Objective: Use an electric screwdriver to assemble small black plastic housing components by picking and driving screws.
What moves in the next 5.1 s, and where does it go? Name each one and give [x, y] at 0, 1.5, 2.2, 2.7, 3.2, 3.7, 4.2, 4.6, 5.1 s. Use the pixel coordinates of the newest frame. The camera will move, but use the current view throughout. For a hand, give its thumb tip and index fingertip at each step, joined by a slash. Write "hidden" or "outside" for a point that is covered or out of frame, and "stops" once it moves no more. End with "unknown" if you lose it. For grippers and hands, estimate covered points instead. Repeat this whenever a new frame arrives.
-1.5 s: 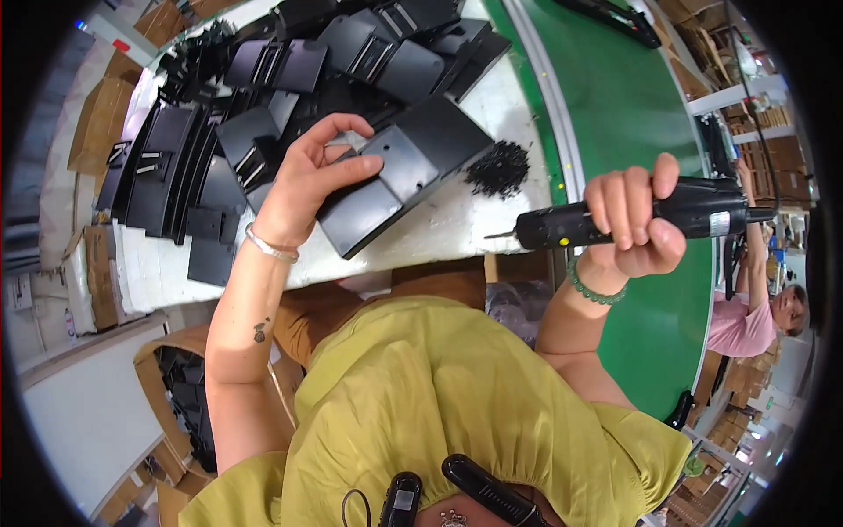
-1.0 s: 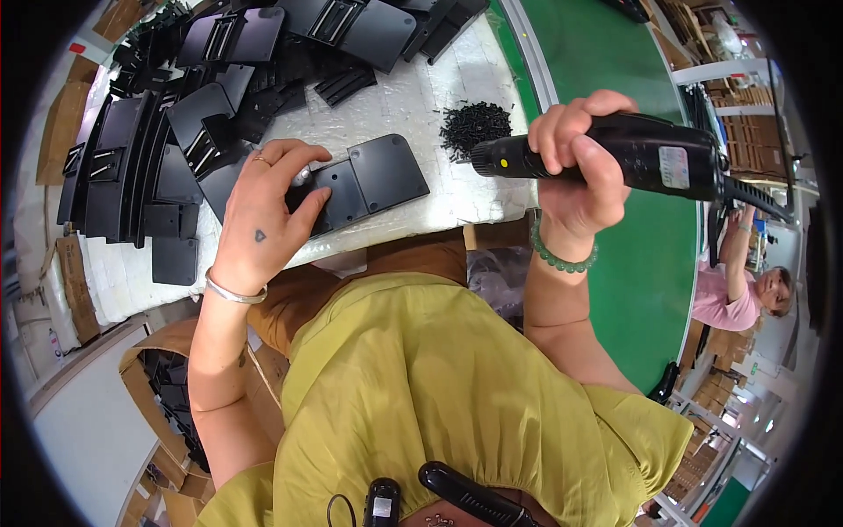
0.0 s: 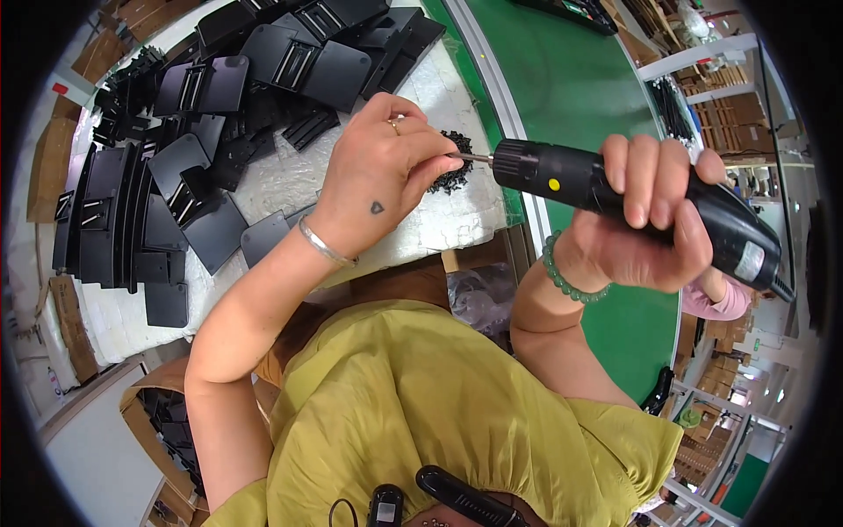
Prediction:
black electric screwdriver: [635, 200] [291, 218] [582, 93] [606, 136] [604, 142] [637, 207] [583, 266] [434, 238] [354, 244]
black plastic housing with cover: [303, 227] [322, 232] [324, 213] [334, 205] [316, 216] stops
left hand: [454, 164]/[448, 150] [327, 223]/[314, 203] [311, 216]/[302, 192] [355, 206]/[351, 174] [407, 210]/[402, 188] [466, 197]/[477, 164] [432, 229]/[418, 211] [340, 225]/[340, 179] [337, 214]/[315, 176]
right hand: [691, 213]/[723, 150] [258, 227]/[265, 166] [569, 68]/[569, 31] [595, 114]/[603, 102] [588, 123]/[594, 111] [675, 212]/[690, 167] [624, 334]/[671, 290] [489, 261]/[501, 188] [342, 255]/[347, 177]

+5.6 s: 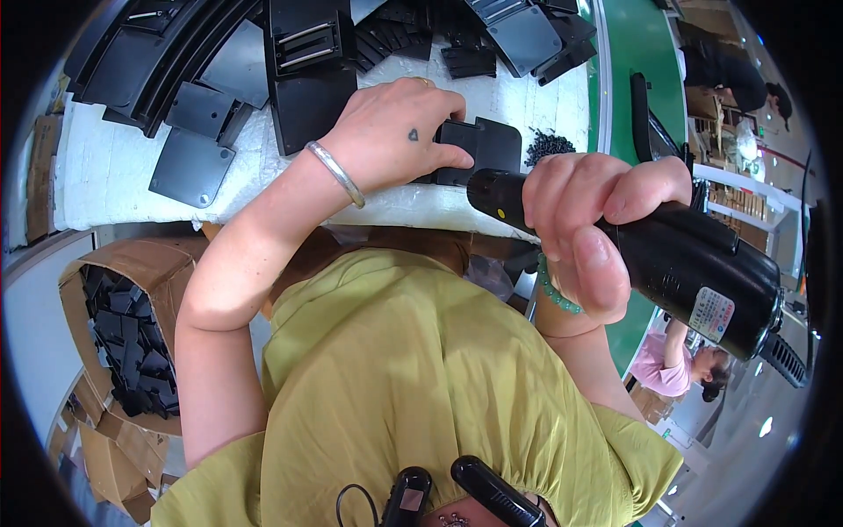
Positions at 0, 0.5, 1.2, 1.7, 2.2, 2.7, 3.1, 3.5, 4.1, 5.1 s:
black electric screwdriver: [626, 240] [691, 274] [642, 259] [570, 194] [585, 195] [587, 200] [485, 131] [550, 129] [640, 209] [531, 105]
black plastic housing with cover: [445, 149] [481, 122] [521, 249] [64, 184] [70, 179] stops
black plastic housing with cover: [207, 116] [207, 116] [207, 116] [207, 116] [207, 116] [236, 130] [294, 32] [402, 119] [424, 66] [455, 178]
black plastic housing with metal pins: [310, 53] [310, 53] [310, 53] [310, 53] [310, 53] [310, 53] [391, 86] [461, 60] [594, 156] hidden
left hand: [464, 158]/[450, 116] [486, 140]/[474, 91] [384, 200]/[444, 221] [56, 228]/[46, 209] [226, 139]/[175, 111] [258, 159]/[211, 120] [300, 80]/[245, 42] [453, 176]/[452, 97] [387, 105]/[373, 98] [433, 179]/[420, 83]
right hand: [568, 242]/[630, 203] [737, 334]/[766, 273] [574, 301]/[596, 187] [549, 196]/[547, 125] [578, 184]/[574, 131] [573, 199]/[565, 138] [431, 136]/[428, 102] [484, 125]/[488, 111] [627, 193]/[628, 183] [505, 184]/[495, 125]

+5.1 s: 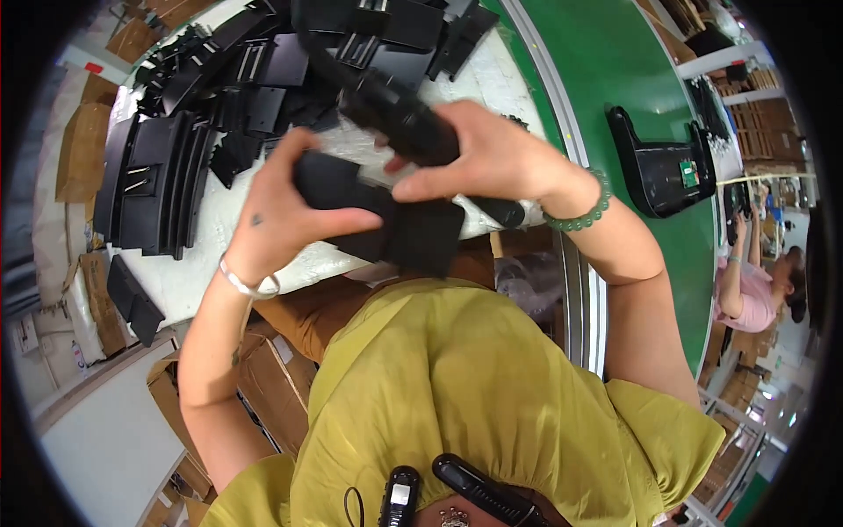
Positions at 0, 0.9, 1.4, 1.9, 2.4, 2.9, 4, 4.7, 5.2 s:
black electric screwdriver: [406, 121] [566, 65] [599, 86] [632, 139] [478, 143] [378, 139] [539, 28] [599, 80] [585, 148]
black plastic housing with cover: [379, 213] [352, 205] [356, 203] [356, 203] [356, 203] [360, 206] [360, 194] stops
left hand: [367, 221]/[328, 154] [373, 240]/[342, 168] [413, 163]/[410, 127] [450, 159]/[439, 146] [357, 190]/[320, 108] [364, 211]/[345, 177] [359, 206]/[347, 173] [447, 133]/[444, 120] [427, 160]/[430, 150]
right hand: [410, 201]/[394, 154] [534, 43]/[542, 23] [601, 55]/[598, 18] [680, 132]/[700, 47] [487, 142]/[476, 24] [361, 153]/[330, 66] [495, 16]/outside [593, 59]/[604, 17] [642, 160]/[680, 61]

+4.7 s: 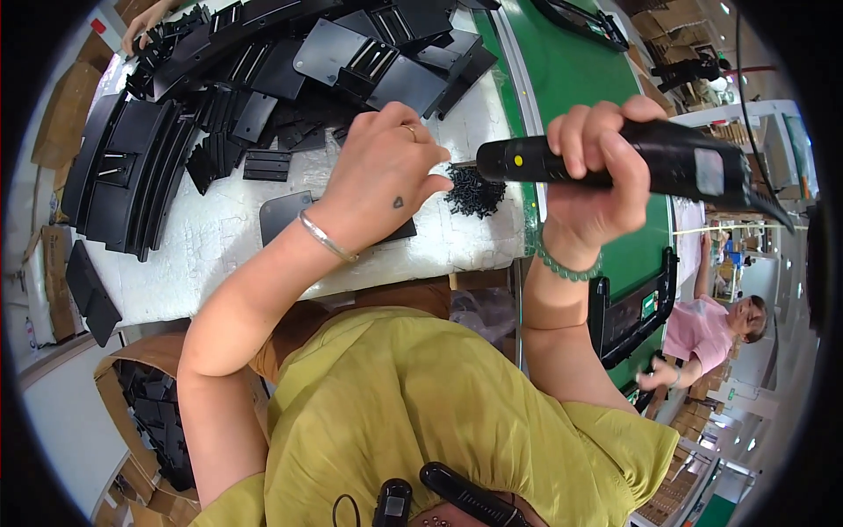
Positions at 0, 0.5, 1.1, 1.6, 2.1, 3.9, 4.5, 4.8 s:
black electric screwdriver: [613, 158] [604, 240] [431, 262] [408, 280] [416, 262] [440, 196] [520, 197] [573, 231]
black plastic housing with cover: [92, 292] [92, 292] [92, 292] [92, 292] [92, 292] [86, 403] hidden hidden
black plastic housing with cover: [336, 220] [336, 220] [333, 220] [343, 221] [346, 215] [99, 392] hidden hidden
left hand: [441, 173]/[440, 160] [420, 201]/[425, 192] [320, 213]/[313, 160] [342, 225]/[330, 193] [345, 220]/[337, 184] [106, 387]/[103, 374] [260, 151]/[260, 99] [348, 93]/[400, 42]
right hand: [613, 138]/[633, 98] [651, 260]/[712, 187] [441, 268]/[433, 178] [357, 291]/[380, 233] [359, 270]/[383, 200] [414, 183]/[408, 123] [486, 198]/[484, 147] [556, 221]/[553, 180]

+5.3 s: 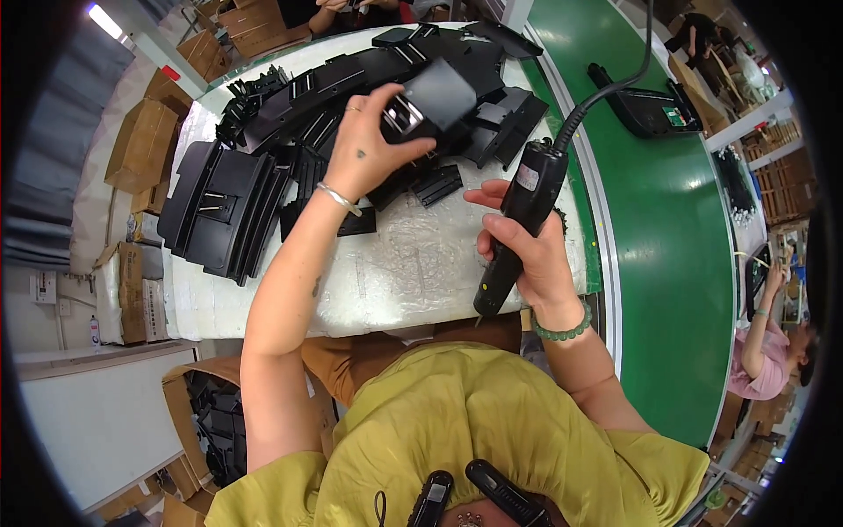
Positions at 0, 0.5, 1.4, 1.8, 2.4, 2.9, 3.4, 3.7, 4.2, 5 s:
black electric screwdriver: [522, 221] [496, 243] [520, 217] [553, 234] [580, 237] [591, 241] [606, 240] [605, 239] [604, 240] [623, 230]
black plastic housing with metal pins: [415, 112] [410, 240] [429, 286] [416, 269] [416, 269] [416, 269] [416, 269] [416, 269] [416, 269] [430, 261]
small black plastic cover plate: hidden hidden hidden hidden [390, 249] [418, 268] [416, 274] [410, 273] [402, 274] [423, 261]
left hand: [421, 142]/[399, 87] [429, 231]/[427, 228] [435, 269]/[410, 237] [408, 234]/[384, 213] [394, 251]/[403, 223] [420, 263]/[433, 241] [419, 268]/[426, 244] [411, 261]/[418, 245] [399, 257]/[411, 245] [424, 277]/[426, 232]
right hand: [493, 220]/[487, 186] [461, 292]/[464, 247] [486, 253]/[487, 218] [522, 252]/[520, 203] [552, 249]/[550, 194] [565, 253]/[568, 199] [591, 237]/[591, 187] [591, 236]/[591, 186] [590, 237]/[590, 188] [617, 212]/[625, 180]

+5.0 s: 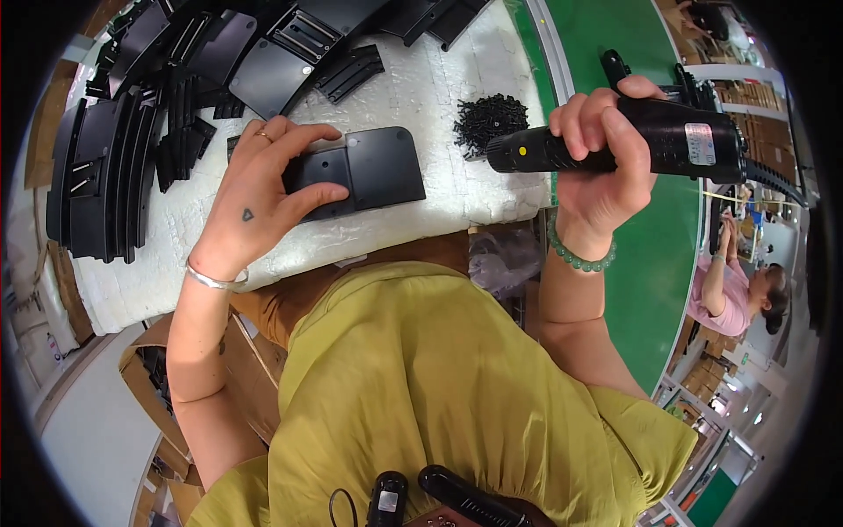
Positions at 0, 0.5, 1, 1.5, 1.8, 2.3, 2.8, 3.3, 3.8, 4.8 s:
black electric screwdriver: [619, 142] [645, 152] [674, 195] [632, 261] [614, 267] [501, 132] [581, 101] [595, 109] [655, 188] [572, 168]
black plastic housing with metal pins: [340, 175] [339, 173] [339, 173] [339, 173] [339, 173] [340, 176] [336, 174] [368, 179] [347, 188] [347, 188]
small black plastic cover plate: [329, 178] hidden hidden hidden hidden [318, 186] [324, 179] [360, 186] [357, 185] [350, 185]
left hand: [334, 198]/[331, 139] [447, 154]/[454, 124] [443, 91]/[455, 98] [399, 119]/[417, 134] [366, 135]/[393, 148] [323, 157]/[284, 117] [307, 162]/[285, 128] [373, 222]/[365, 159] [438, 169]/[435, 143] [366, 189]/[336, 93]
right hand: [614, 118]/[626, 78] [671, 142]/[686, 86] [744, 244]/[794, 190] [695, 362]/[774, 333] [699, 403]/[788, 352] [614, 153]/outside [593, 74]/outside [580, 81]/[601, 42] [729, 209]/[775, 135] [624, 196]/[677, 46]

